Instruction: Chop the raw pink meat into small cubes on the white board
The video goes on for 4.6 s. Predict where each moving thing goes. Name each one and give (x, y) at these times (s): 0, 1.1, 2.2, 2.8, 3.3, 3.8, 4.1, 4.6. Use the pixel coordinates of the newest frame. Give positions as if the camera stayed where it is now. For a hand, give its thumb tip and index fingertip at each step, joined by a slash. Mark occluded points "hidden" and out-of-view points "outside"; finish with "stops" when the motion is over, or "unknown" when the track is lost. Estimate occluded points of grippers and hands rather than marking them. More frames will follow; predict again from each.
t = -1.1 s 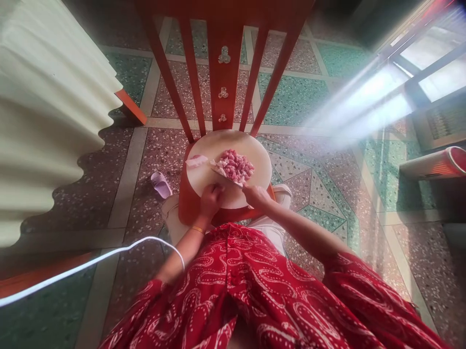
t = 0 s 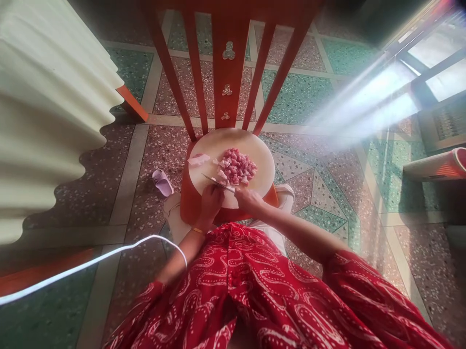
kitchen cleaver: (222, 185) (220, 185) (223, 189) (229, 190) (217, 185) (228, 175) (223, 189) (215, 188)
right hand: (235, 195)/(234, 194) (237, 194)/(233, 191) (241, 200)/(239, 199) (244, 200)/(243, 198) (233, 196)/(231, 194) (243, 190)/(239, 186) (238, 204)/(237, 202) (230, 199)/(228, 196)

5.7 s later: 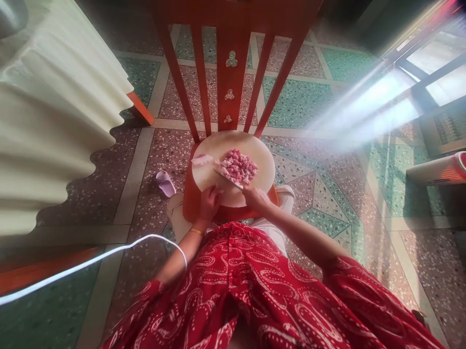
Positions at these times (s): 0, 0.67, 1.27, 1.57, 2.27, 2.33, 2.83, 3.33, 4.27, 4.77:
kitchen cleaver: (231, 179) (216, 185) (223, 187) (212, 184) (209, 181) (210, 182) (227, 190) (220, 187) (209, 183) (225, 189)
right hand: (245, 196)/(243, 193) (232, 195)/(230, 194) (238, 197)/(235, 194) (230, 191)/(227, 190) (227, 192)/(225, 192) (227, 192)/(224, 191) (246, 204)/(243, 200) (238, 198)/(235, 194) (226, 193)/(224, 192) (241, 199)/(242, 196)

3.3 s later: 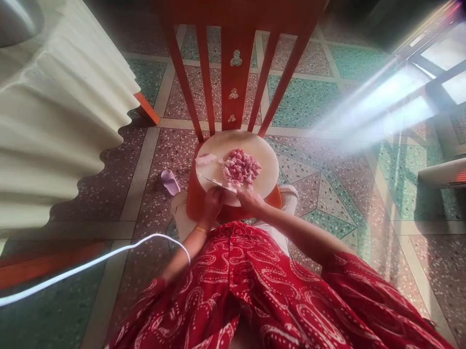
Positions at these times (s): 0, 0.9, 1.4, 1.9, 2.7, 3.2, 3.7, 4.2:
kitchen cleaver: (223, 186) (212, 182) (227, 188) (219, 185) (208, 178) (238, 170) (251, 172) (261, 168)
left hand: (224, 194)/(225, 192) (223, 194)/(224, 193) (222, 194)/(224, 191) (223, 194)/(224, 193) (222, 194)/(224, 193) (224, 190)/(223, 190) (241, 155)/(244, 155) (254, 162)/(257, 161)
right hand: (240, 197)/(237, 193) (228, 192)/(226, 190) (243, 199)/(244, 195) (236, 194)/(234, 193) (225, 190)/(224, 189) (253, 183)/(253, 181) (269, 171)/(267, 170) (275, 168)/(271, 168)

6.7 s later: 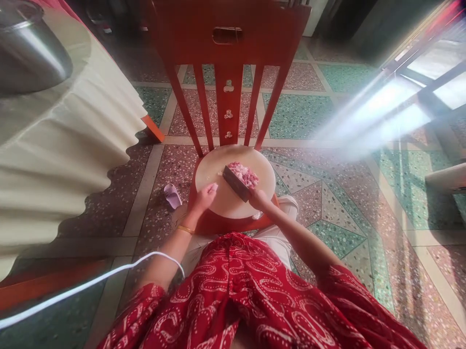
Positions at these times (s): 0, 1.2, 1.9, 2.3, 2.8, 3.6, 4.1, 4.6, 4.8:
kitchen cleaver: (237, 184) (238, 190) (228, 190) (231, 197) (236, 190) (234, 190) (211, 190) (225, 197) (220, 195)
pale pink meat strip: (214, 188) (222, 198) hidden hidden hidden hidden (219, 195) (219, 197) (221, 198)
left hand: (216, 189)/(217, 185) (228, 199)/(229, 198) (227, 199)/(228, 198) (226, 200)/(227, 198) (226, 201)/(226, 199) (224, 203)/(225, 199) (223, 201)/(223, 202) (221, 202)/(222, 199) (220, 201)/(222, 199)
right hand: (248, 192)/(246, 190) (253, 208)/(250, 193) (242, 206)/(238, 197) (245, 211)/(242, 208) (249, 206)/(244, 198) (247, 206)/(242, 199) (227, 203)/(225, 201) (244, 211)/(241, 207) (234, 206)/(231, 202)

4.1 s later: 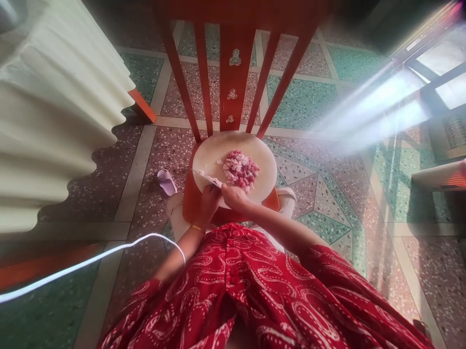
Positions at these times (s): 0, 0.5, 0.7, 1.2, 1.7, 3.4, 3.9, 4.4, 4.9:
kitchen cleaver: (210, 179) (225, 188) (219, 185) (236, 178) (223, 181) (234, 164) (221, 179) (226, 186) (209, 177)
right hand: (227, 193)/(225, 191) (245, 202)/(241, 198) (234, 197)/(231, 192) (251, 194)/(245, 184) (239, 195)/(233, 187) (244, 183)/(243, 176) (237, 194)/(233, 187) (246, 201)/(241, 194) (229, 192)/(225, 185)

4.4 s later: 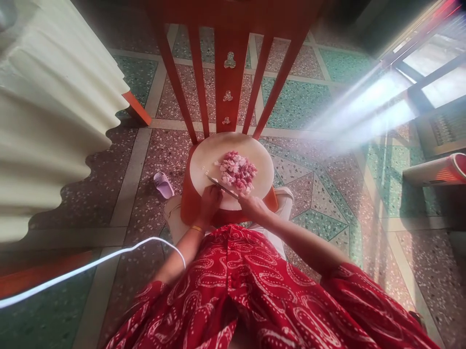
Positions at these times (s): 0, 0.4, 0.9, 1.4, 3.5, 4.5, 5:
kitchen cleaver: (224, 187) (206, 178) (224, 188) (222, 185) (223, 188) (223, 182) (223, 184)
right hand: (244, 202)/(239, 195) (227, 193)/(223, 187) (241, 202)/(237, 196) (238, 195)/(232, 187) (239, 201)/(234, 193) (235, 196)/(232, 189) unknown

